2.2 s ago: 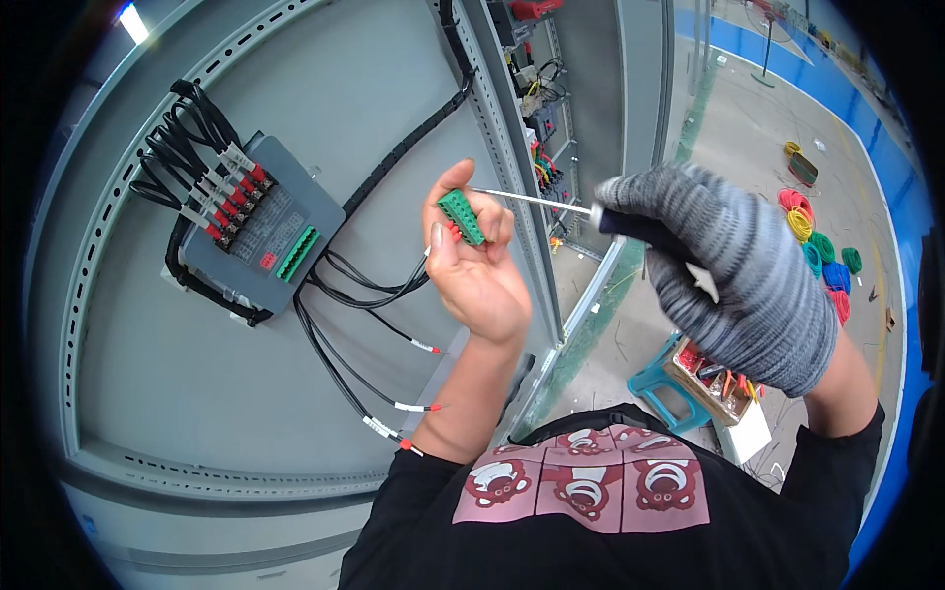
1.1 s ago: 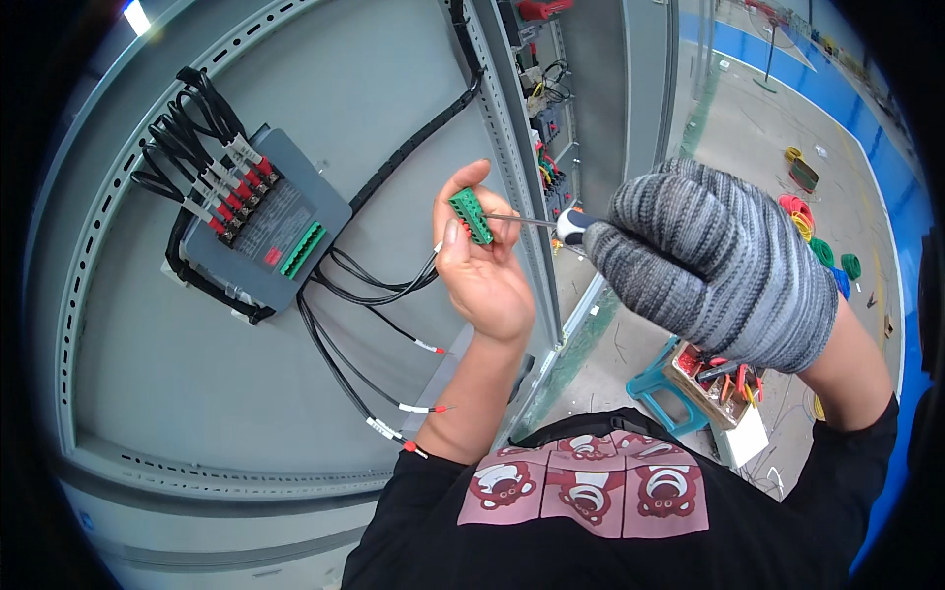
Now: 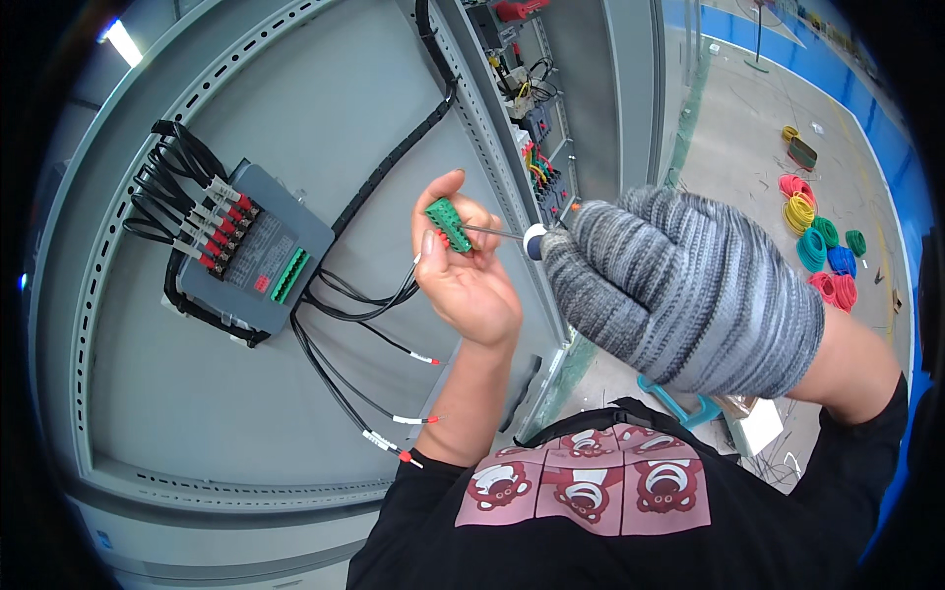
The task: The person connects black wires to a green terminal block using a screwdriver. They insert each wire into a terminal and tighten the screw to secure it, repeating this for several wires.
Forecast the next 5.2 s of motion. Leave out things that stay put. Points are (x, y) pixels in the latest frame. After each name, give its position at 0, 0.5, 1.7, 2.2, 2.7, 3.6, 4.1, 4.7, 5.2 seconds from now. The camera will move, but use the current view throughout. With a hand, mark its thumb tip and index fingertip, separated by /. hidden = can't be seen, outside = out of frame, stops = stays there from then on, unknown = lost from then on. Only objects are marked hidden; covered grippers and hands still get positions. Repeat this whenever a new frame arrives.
green terminal block: (447, 226) (440, 224) (479, 230) (467, 235) (469, 237) (452, 236) (459, 237) (461, 236) (470, 226)
screwdriver with dark blue and white handle: (537, 242) (568, 243) (484, 196) (476, 205) (480, 203) (465, 203) (474, 199) (476, 198) (477, 191)
thin black wire with white label and red ferrule: (412, 354) (412, 354) (412, 354) (424, 360) (447, 355) (370, 220) (389, 249) (408, 242) (443, 252)
left hand: (427, 231)/(452, 178) (436, 232)/(452, 176) (473, 379)/(473, 362) (428, 380)/(453, 357) (513, 359)/(511, 364) (389, 256)/(356, 250) (384, 265)/(373, 239) (395, 265)/(389, 256) (412, 276)/(406, 274)
right hand: (613, 291)/(552, 249) (611, 265)/(594, 228) (471, 223)/(466, 211) (469, 229)/(449, 226) (467, 223)/(463, 219) (449, 226)/(445, 227) (455, 231)/(453, 226) (458, 227)/(452, 216) (475, 214)/(458, 210)

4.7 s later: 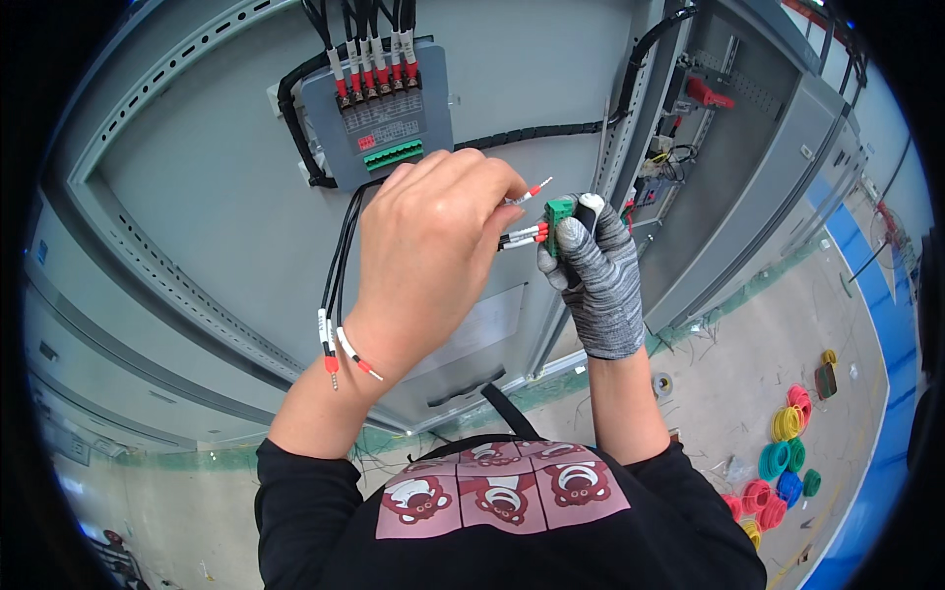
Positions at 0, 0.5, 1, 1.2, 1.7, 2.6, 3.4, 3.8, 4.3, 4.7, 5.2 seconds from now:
green terminal block: (557, 226) (568, 224) (566, 229) (564, 230) (556, 231) (554, 221) (535, 253) (537, 255) (538, 257) (549, 253) (552, 242)
screwdriver with dark blue and white handle: (589, 208) (594, 204) (594, 208) (593, 208) (591, 207) (601, 210) (576, 237) (578, 238) (585, 240) (599, 224) (679, 289)
thin black wire with white label and red ferrule: (515, 198) (535, 227) (545, 228) (544, 227) (530, 227) hidden (492, 246) (500, 248) (507, 250) (517, 246) (524, 234)
left hand: (502, 206)/(505, 195) (507, 224)/(506, 219) (520, 228)/(514, 222) (523, 228)/(514, 225) (513, 232)/(554, 196) (519, 240)/(528, 236) (497, 246)/(502, 243) (484, 250)/(493, 247) (495, 249)/(503, 240) (505, 238)/(510, 237) (517, 228)/(514, 232)
right hand: (562, 218)/(559, 206) (581, 219)/(567, 206) (577, 222)/(567, 206) (571, 223)/(563, 208) (555, 223)/(562, 211) (564, 214)/(567, 219) (536, 249)/(543, 241) (537, 249)/(547, 243) (540, 250)/(556, 245) (548, 244)/(573, 234) (672, 344)/(701, 297)

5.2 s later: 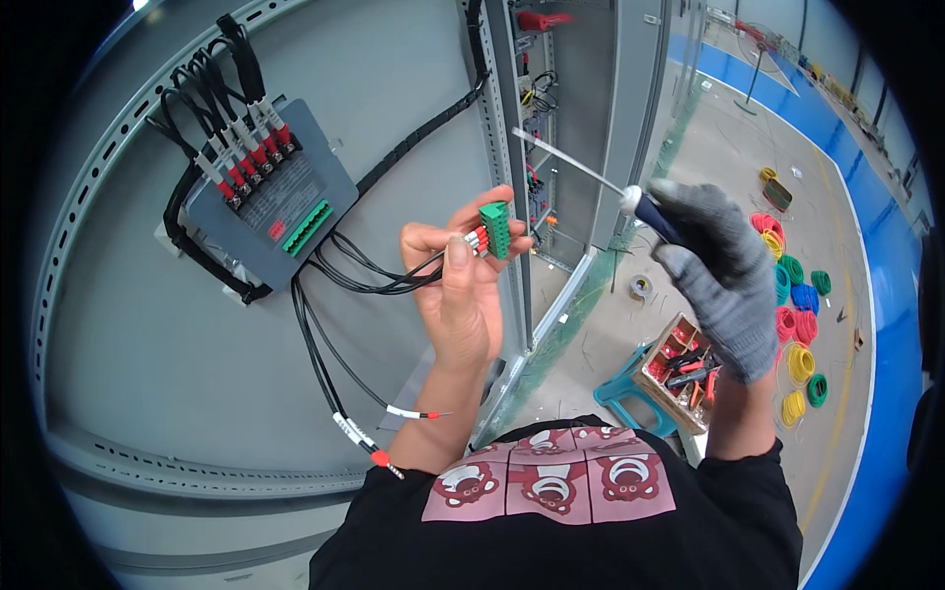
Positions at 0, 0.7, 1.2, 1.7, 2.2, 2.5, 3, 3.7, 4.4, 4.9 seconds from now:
green terminal block: (496, 230) (493, 231) (492, 222) (488, 217) (490, 222) (491, 218) (483, 215) (484, 217) (485, 223) (481, 211)
screwdriver with dark blue and white handle: (638, 204) (623, 244) (624, 283) (592, 274) (605, 270) (622, 259) (614, 255) (616, 252) (602, 265) (560, 258)
left hand: (457, 238)/(454, 243) (443, 235)/(450, 243) (442, 227)/(448, 234) (445, 225)/(447, 232) (459, 223)/(453, 233) (466, 221)/(460, 232) (462, 220)/(455, 233) (464, 222)/(458, 234) (460, 230)/(461, 216) (444, 235)/(465, 190)
right hand: (660, 255)/(663, 199) (653, 295)/(667, 255) (667, 333)/(672, 303) (628, 342)/(623, 281) (640, 307)/(654, 248) (653, 291)/(687, 225) (644, 287)/(687, 208) (644, 288)/(688, 217) (624, 311)/(633, 262) (615, 304)/(581, 257)

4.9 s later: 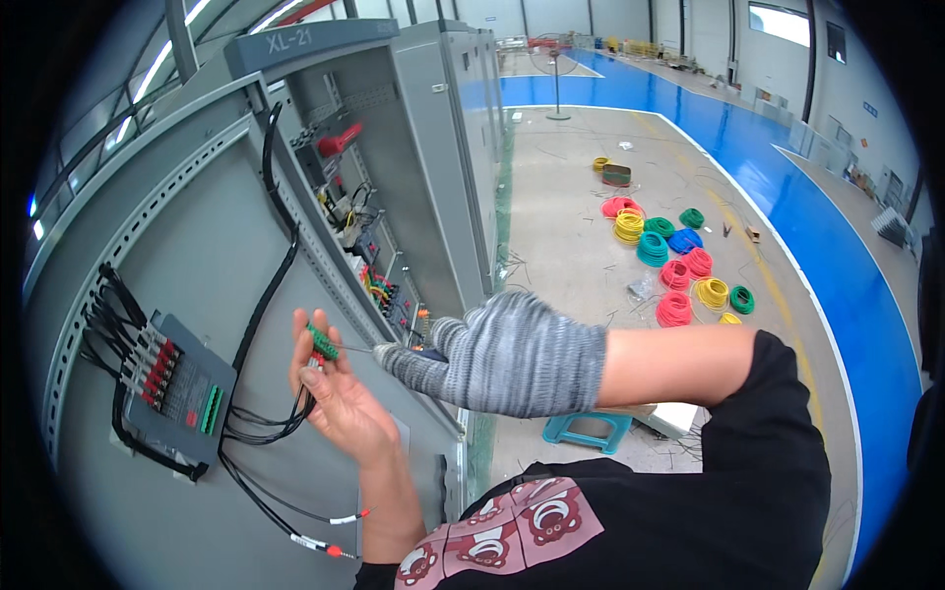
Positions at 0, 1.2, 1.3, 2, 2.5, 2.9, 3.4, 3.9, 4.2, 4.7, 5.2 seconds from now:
screwdriver with dark blue and white handle: (390, 353) (367, 353) (364, 353) (357, 353) (363, 350) (398, 368) (372, 343) (389, 349) (393, 348) (410, 338) (426, 346)
right hand: (450, 365)/(405, 345) (420, 368)/(375, 336) (424, 368)/(377, 337) (412, 364)/(367, 341) (386, 363)/(348, 336) (401, 372)/(378, 353) (424, 363)/(392, 336) (434, 371)/(412, 347) (423, 371)/(402, 343) (459, 354)/(420, 340) (472, 373)/(433, 360)

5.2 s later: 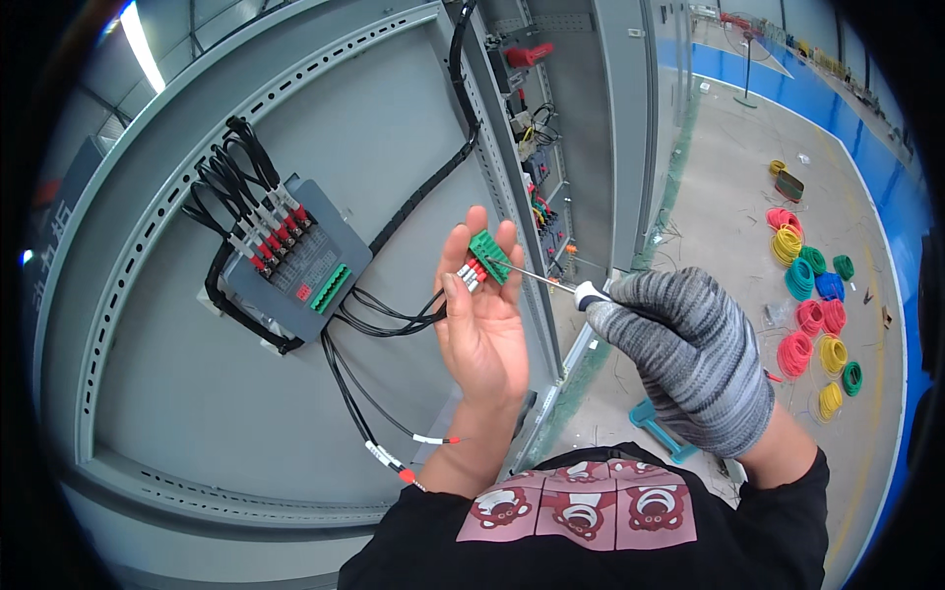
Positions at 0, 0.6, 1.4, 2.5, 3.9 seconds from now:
green terminal block: (490, 257) (487, 259) (485, 260) (452, 280) (481, 283)
screwdriver with dark blue and white handle: (589, 298) (582, 302) (575, 299) (518, 299) (509, 249)
left hand: (443, 275)/(460, 228) (441, 279)/(455, 227) (445, 280)/(456, 230) (426, 297)/(439, 254) (395, 457)/(361, 438)
right hand: (623, 344)/(593, 316) (631, 352)/(591, 308) (619, 350)/(585, 311) (554, 333)/(528, 296) (489, 291)/(466, 274)

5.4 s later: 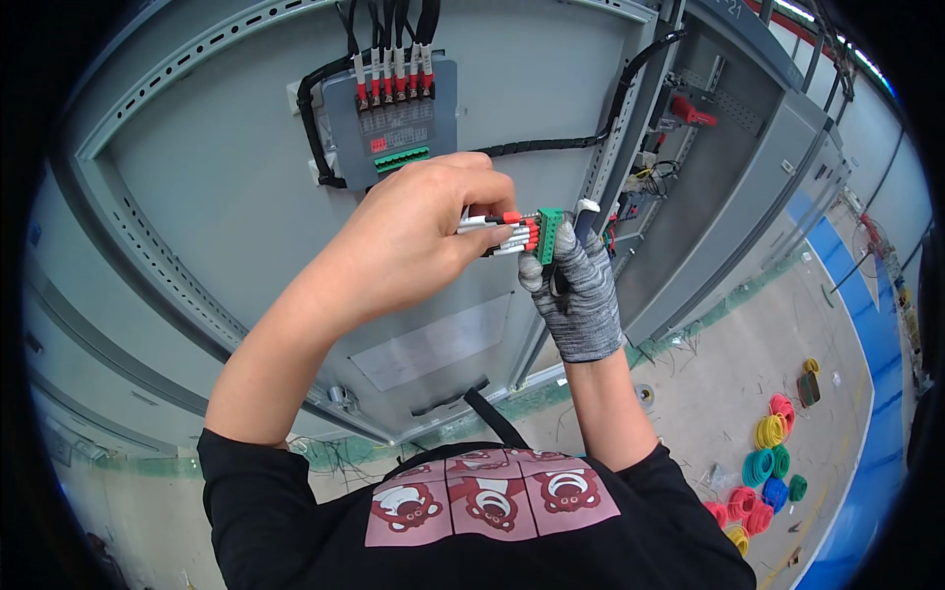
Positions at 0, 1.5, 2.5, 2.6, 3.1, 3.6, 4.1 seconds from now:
thin black wire with white label and red ferrule: (484, 226) (495, 222) (504, 224) (505, 225) (498, 223) (501, 230) (500, 236)
thick black wire with white label and large red ferrule: (471, 221) (472, 208) (477, 213) (480, 217) (449, 247) (399, 283) (464, 240)
left hand: (499, 230)/(492, 222) (499, 225)/(491, 220) (505, 235)/(481, 223) (510, 239)/(486, 227) (503, 261)/(494, 197) (394, 297)/(400, 254) (449, 249)/(452, 234)

